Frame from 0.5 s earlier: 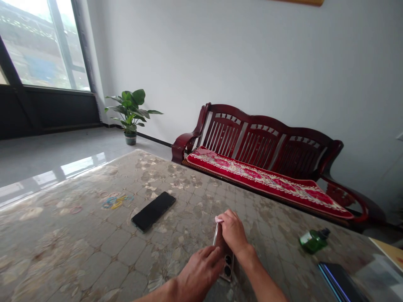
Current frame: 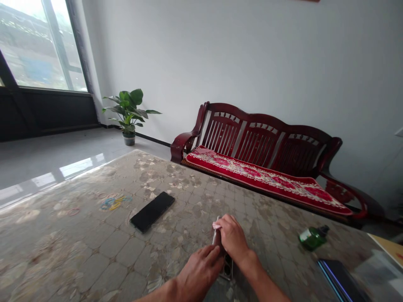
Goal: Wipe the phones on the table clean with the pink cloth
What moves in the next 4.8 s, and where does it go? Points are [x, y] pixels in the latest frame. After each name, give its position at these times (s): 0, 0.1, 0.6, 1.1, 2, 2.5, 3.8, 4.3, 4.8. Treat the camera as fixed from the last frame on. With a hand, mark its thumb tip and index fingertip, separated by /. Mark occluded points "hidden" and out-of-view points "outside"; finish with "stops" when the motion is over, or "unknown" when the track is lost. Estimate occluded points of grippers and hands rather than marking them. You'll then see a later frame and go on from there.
small pink cloth: [217, 226] [218, 217] [220, 219] [226, 218] [222, 231] [219, 236] [232, 221] [230, 234] [227, 247]
left hand: [218, 274]/[222, 270] [218, 275]/[223, 269] [217, 276]/[224, 266] [216, 274]/[222, 265] [221, 272]/[227, 261] [222, 276]/[225, 266] [220, 277]/[223, 267] [221, 276]/[223, 268] [223, 271]/[227, 265]
right hand: [222, 225]/[215, 229] [222, 219]/[215, 222] [223, 218]/[217, 221] [230, 218]/[225, 221] [227, 233]/[220, 237] [224, 235]/[217, 239] [234, 221]/[230, 227] [233, 234]/[227, 239] [232, 246]/[226, 253]

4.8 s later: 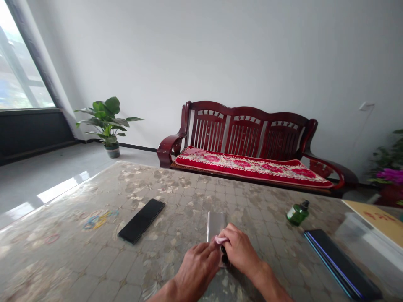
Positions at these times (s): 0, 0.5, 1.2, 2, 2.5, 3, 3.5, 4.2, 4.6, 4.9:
rose-gold smartphone: [217, 237] [217, 237] [215, 243] [209, 239] [212, 243] stops
small pink cloth: [220, 239] [221, 238] [221, 239] [228, 229] [215, 237] [211, 216] [212, 214] [212, 214] [205, 213] [203, 222]
left hand: [218, 263]/[221, 257] [209, 266]/[219, 260] [206, 237]/[224, 227] [203, 267]/[206, 237] [207, 269]/[216, 245] [211, 277]/[215, 246] [213, 276]/[216, 246] [214, 278]/[215, 246] stops
right hand: [225, 237]/[219, 245] [224, 238]/[219, 242] [224, 240]/[218, 244] [228, 228]/[225, 231] [223, 239]/[213, 239] [214, 217]/[208, 220] [213, 215]/[209, 220] [215, 215]/[210, 218] [209, 211]/[205, 216] [206, 220]/[202, 227]

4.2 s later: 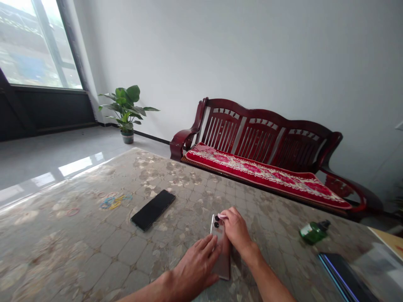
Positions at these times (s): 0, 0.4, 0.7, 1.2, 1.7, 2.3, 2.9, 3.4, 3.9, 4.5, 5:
small pink cloth: [222, 216] [215, 213] [212, 222] [213, 218] [219, 223] [220, 214] [214, 233] [219, 233] [219, 214] [229, 219] [224, 231]
right hand: [225, 217]/[220, 220] [219, 211]/[214, 216] [216, 221]/[211, 227] [218, 218]/[211, 222] [225, 222]/[217, 227] [224, 213]/[219, 218] [218, 231]/[210, 235] [224, 233]/[216, 238] [224, 212]/[218, 216] [233, 219]/[226, 222] [230, 232]/[220, 232]

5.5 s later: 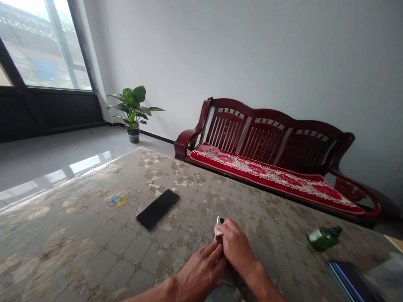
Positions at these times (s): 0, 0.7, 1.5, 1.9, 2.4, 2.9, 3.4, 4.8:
rose-gold smartphone: [224, 250] [221, 239] [226, 244] [226, 245] [225, 240] [224, 240] [211, 227] [220, 243]
small pink cloth: [218, 231] [216, 246] [230, 242] [240, 232] [243, 229] [242, 230] [248, 227] [242, 229]
left hand: [226, 286]/[230, 260] [223, 284]/[222, 279] [224, 274]/[225, 274] [223, 274]/[219, 253] [231, 274]/[219, 252] [219, 270]/[222, 242] [201, 232]/[201, 234] [206, 272]/[216, 245]
right hand: [224, 232]/[215, 235] [222, 244]/[212, 250] [230, 243]/[225, 244] [239, 231]/[236, 226] [241, 231]/[238, 225] [243, 231]/[239, 226] [248, 227]/[243, 223] [242, 229]/[238, 227]

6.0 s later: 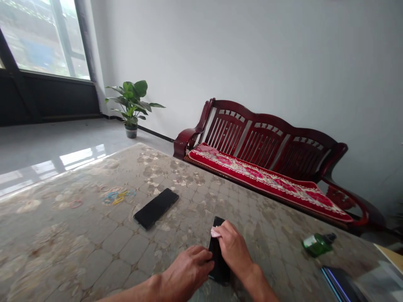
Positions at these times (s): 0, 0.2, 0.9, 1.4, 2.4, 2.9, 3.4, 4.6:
small pink cloth: [215, 232] [217, 220] [216, 221] [216, 224] [214, 229] [214, 230] [213, 240] [212, 242]
right hand: [224, 234]/[213, 234] [223, 222]/[215, 225] [221, 222]/[213, 226] [220, 224]/[214, 228] [223, 230]/[214, 233] [222, 232]/[213, 234] [221, 240]/[213, 244] [220, 242]/[211, 246]

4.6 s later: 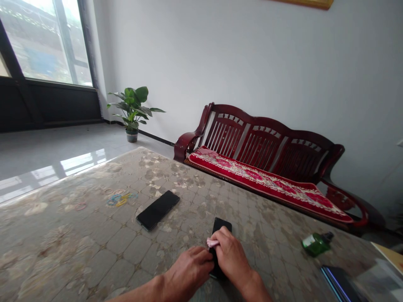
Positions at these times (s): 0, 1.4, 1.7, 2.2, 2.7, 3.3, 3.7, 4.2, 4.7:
rose-gold smartphone: [220, 246] [221, 243] [221, 241] [222, 243] [222, 243] [222, 244] [221, 244] [221, 242] [222, 234]
small pink cloth: [212, 242] [213, 256] [214, 254] [215, 267] [218, 261] [221, 259] [223, 246] [220, 235] [221, 226]
left hand: [213, 271]/[210, 280] [214, 272]/[205, 278] [203, 267]/[209, 258] [212, 268]/[222, 246] [209, 272]/[216, 272] [211, 270]/[212, 276] [210, 270]/[213, 274] [209, 264]/[216, 265] [206, 257]/[213, 257]
right hand: [220, 242]/[212, 246] [220, 258]/[211, 261] [220, 253]/[213, 259] [222, 269]/[215, 272] [227, 264]/[217, 264] [228, 261]/[219, 263] [229, 247]/[221, 250] [225, 235]/[218, 239] [226, 226]/[220, 231]

